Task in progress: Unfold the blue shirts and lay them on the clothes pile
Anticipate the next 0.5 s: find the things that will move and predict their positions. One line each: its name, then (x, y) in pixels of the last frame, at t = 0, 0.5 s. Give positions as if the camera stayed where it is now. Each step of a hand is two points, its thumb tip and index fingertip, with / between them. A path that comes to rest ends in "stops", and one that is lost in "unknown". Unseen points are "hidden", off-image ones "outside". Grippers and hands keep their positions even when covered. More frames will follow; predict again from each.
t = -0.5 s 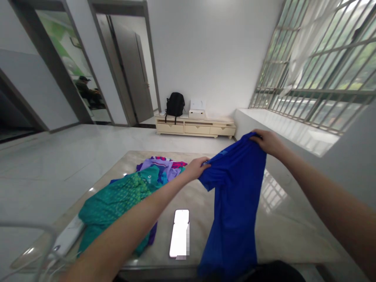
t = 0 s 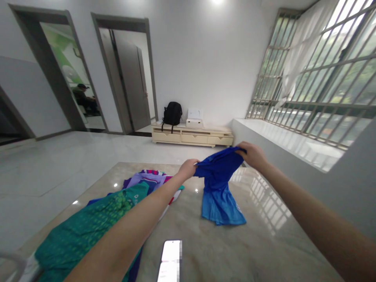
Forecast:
blue shirt: (220, 184) (213, 197)
left hand: (200, 167)/(200, 164) (148, 241)/(155, 233)
right hand: (236, 153)/(233, 152) (222, 217)/(220, 207)

